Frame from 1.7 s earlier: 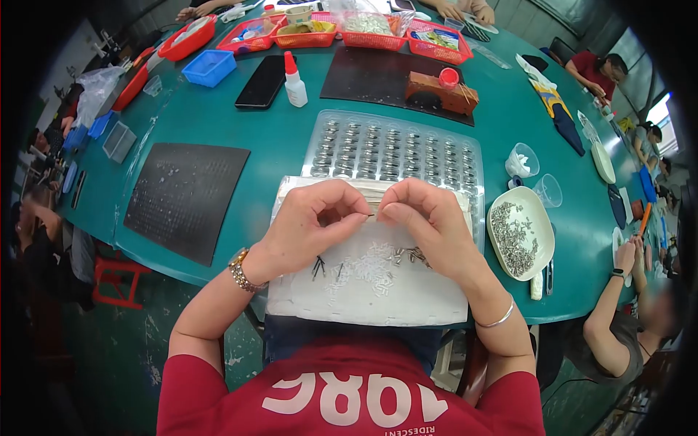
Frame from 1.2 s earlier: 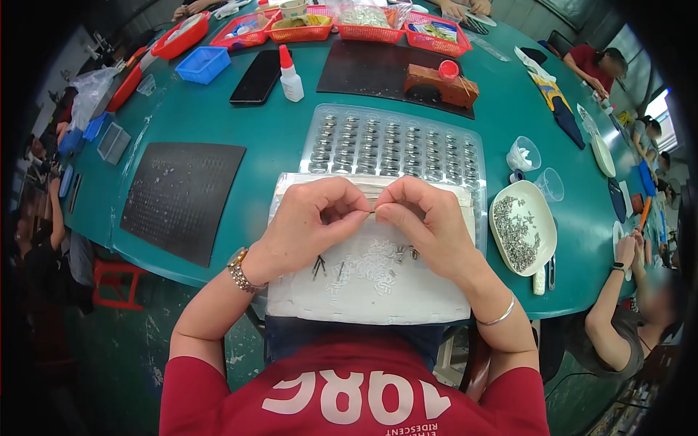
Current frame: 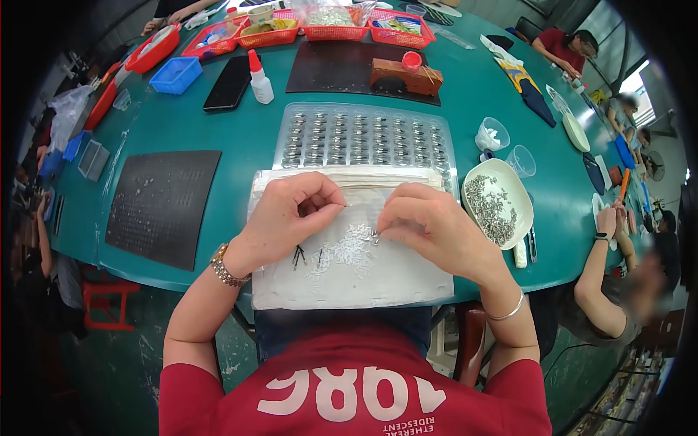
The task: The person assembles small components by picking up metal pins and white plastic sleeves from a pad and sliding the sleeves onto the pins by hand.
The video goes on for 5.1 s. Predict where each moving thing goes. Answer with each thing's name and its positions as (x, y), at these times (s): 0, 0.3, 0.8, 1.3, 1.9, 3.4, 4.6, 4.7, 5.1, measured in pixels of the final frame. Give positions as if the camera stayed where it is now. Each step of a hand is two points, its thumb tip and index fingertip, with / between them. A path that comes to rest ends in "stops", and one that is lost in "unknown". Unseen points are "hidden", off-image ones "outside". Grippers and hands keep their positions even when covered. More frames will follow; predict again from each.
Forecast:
dark metal pin: (346, 206) (347, 208) (343, 200) (344, 197) (340, 196) (343, 207) (403, 161) (401, 162) hidden
left hand: (334, 212)/(335, 207) (334, 213)/(335, 208) (331, 208)/(332, 203) (333, 203)/(335, 200) (331, 203)/(332, 199) (332, 213)/(336, 202) (333, 202)/(338, 200) (328, 198)/(334, 196) (273, 252)/(267, 240)
right hand: (390, 233)/(389, 227) (384, 231)/(386, 222) (360, 186)/(354, 179) (353, 193)/(347, 188) (350, 194)/(350, 188) (358, 209)/(359, 206) (411, 161)/(412, 157) (409, 159)/(412, 155) (404, 159)/(405, 156)

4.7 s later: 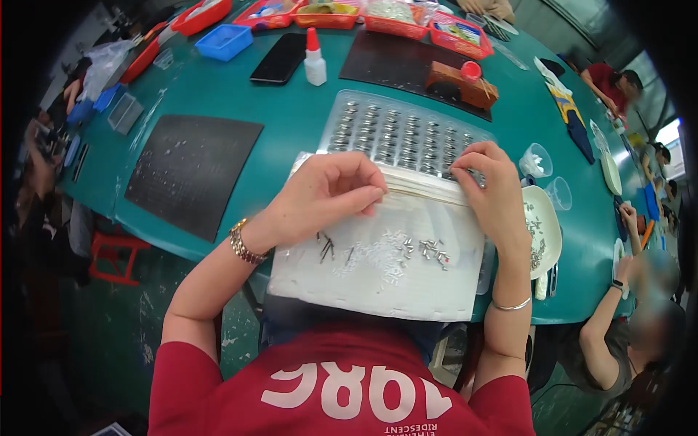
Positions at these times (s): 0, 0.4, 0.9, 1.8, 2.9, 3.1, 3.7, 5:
dark metal pin: hidden (325, 239) (317, 235) (315, 232) (392, 203) (393, 205) (392, 208) (395, 202)
left hand: (375, 195)/(380, 194) (305, 240)/(301, 227) (309, 240)/(309, 229) (301, 226)/(299, 218) (380, 205)/(383, 201) stops
right hand: (458, 170)/(461, 167) (454, 170)/(455, 167) (430, 196)/(431, 193) (418, 218)/(418, 211) (407, 210)/(407, 201) (406, 209)/(407, 199) (398, 215)/(405, 201) (409, 200)/(404, 192)

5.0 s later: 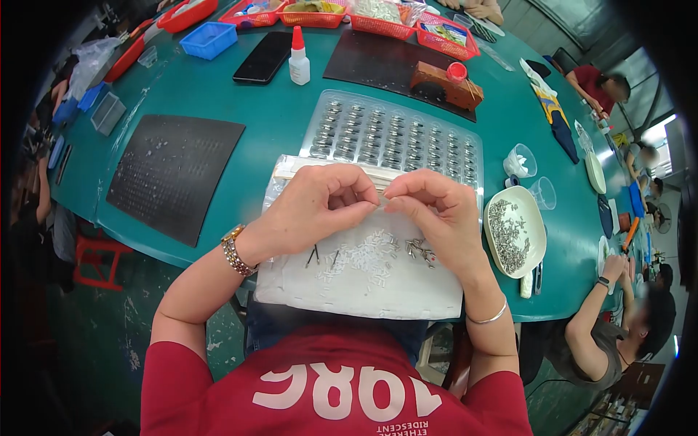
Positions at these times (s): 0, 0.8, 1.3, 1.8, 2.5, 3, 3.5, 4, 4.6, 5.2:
dark metal pin: (380, 204) (380, 203) (378, 203) (375, 207) (459, 163) (441, 168) hidden hidden hidden hidden
dark metal pin: hidden hidden hidden hidden hidden hidden (301, 250) (306, 245) (358, 214) (377, 198)
left hand: (367, 211)/(368, 206) (368, 209)/(366, 205) (369, 207)/(370, 187) (366, 209)/(373, 181) (363, 230)/(383, 194) (362, 234)/(376, 211) (331, 223)/(335, 212) (299, 242)/(297, 235) (344, 219)/(346, 209) (364, 205)/(367, 201)
right hand: (394, 202)/(388, 193) (395, 207)/(396, 195) (392, 208)/(394, 204) (384, 215)/(389, 207) (463, 170)/(465, 167) (446, 171)/(449, 167) (445, 171)/(447, 169) (419, 204)/(423, 197) (376, 260)/(375, 251) (386, 224)/(388, 216)

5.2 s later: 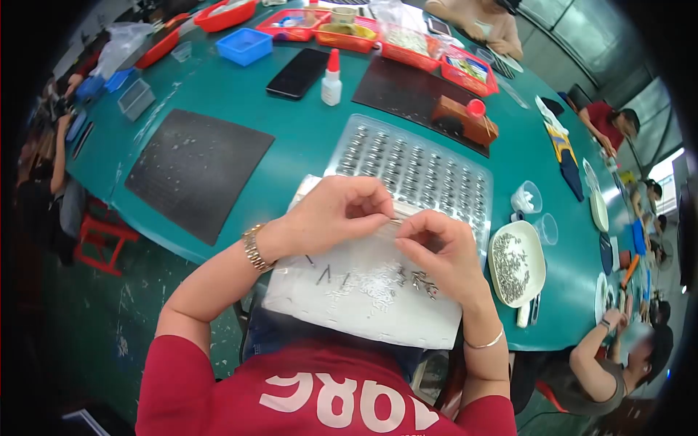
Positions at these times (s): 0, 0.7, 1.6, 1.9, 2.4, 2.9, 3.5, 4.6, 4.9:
right hand: (400, 245)/(402, 237) (403, 234)/(407, 228) (411, 265)/(414, 254) (411, 253)/(413, 245) (404, 231)/(409, 224) (407, 231)/(410, 224) (408, 232)/(409, 224) (405, 235)/(409, 232) (401, 235)/(407, 230)

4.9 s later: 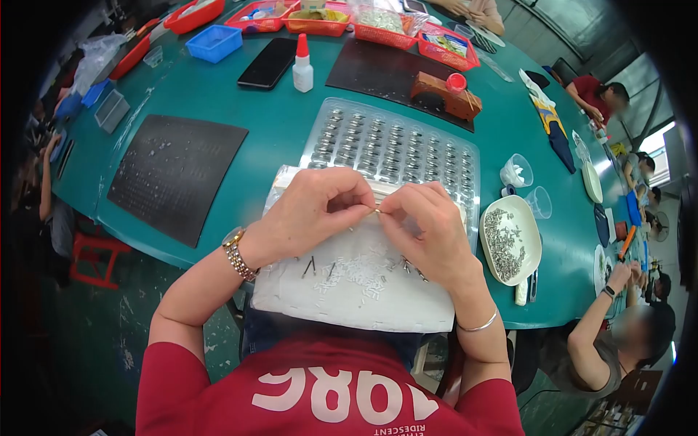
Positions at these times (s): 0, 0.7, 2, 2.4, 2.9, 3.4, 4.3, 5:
dark metal pin: (376, 210) (378, 210) (449, 188) hidden hidden hidden hidden hidden
dark metal pin: hidden hidden hidden (292, 253) (292, 253) (305, 249) (382, 197) (387, 209)
left hand: (360, 214)/(361, 207) (362, 212)/(365, 207) (363, 208)/(371, 194) (364, 198)/(371, 187) (295, 246)/(295, 236) (285, 254)/(285, 250) (370, 201)/(370, 201) (375, 213)/(377, 216)
right hand: (384, 220)/(389, 215) (395, 220)/(398, 215) (455, 189)/(455, 185) (457, 187)/(457, 185) (417, 205)/(419, 199) (390, 232)/(391, 228) (401, 233)/(399, 225) (394, 207)/(391, 202)

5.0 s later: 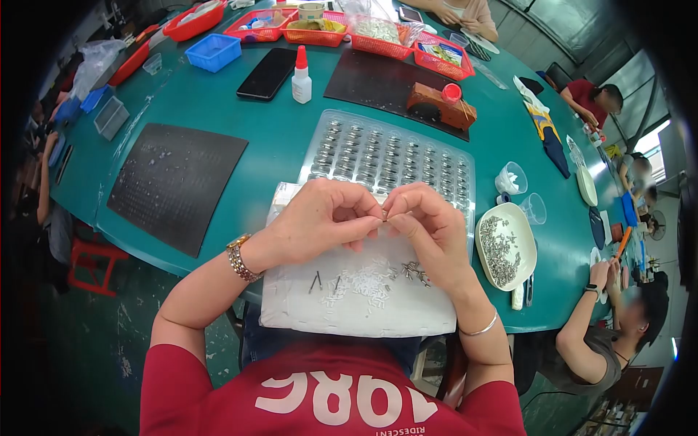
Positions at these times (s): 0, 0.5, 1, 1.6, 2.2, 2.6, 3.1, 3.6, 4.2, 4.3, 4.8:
dark metal pin: (385, 219) (383, 210) (377, 196) (378, 205) (380, 215) (380, 217) (378, 218) (380, 216) (380, 218) (379, 219) (380, 213)
left hand: (375, 224)/(376, 227) (373, 212)/(375, 212) (367, 198)/(366, 196) (363, 208)/(365, 206) (365, 217)/(365, 214) (365, 219)/(364, 217) (364, 219)/(364, 216) (366, 219)/(367, 214) (364, 221)/(366, 219) (367, 222)/(367, 219) (367, 221)/(371, 210)
right hand: (393, 218)/(389, 213) (393, 220)/(397, 211) (362, 254)/(362, 242) (399, 212)/(401, 201) (389, 217)/(396, 209) (391, 217)/(395, 209) (388, 218)/(392, 210) (392, 221)/(394, 216) (387, 226)/(389, 218) (386, 226)/(389, 219) (392, 219)/(395, 213)

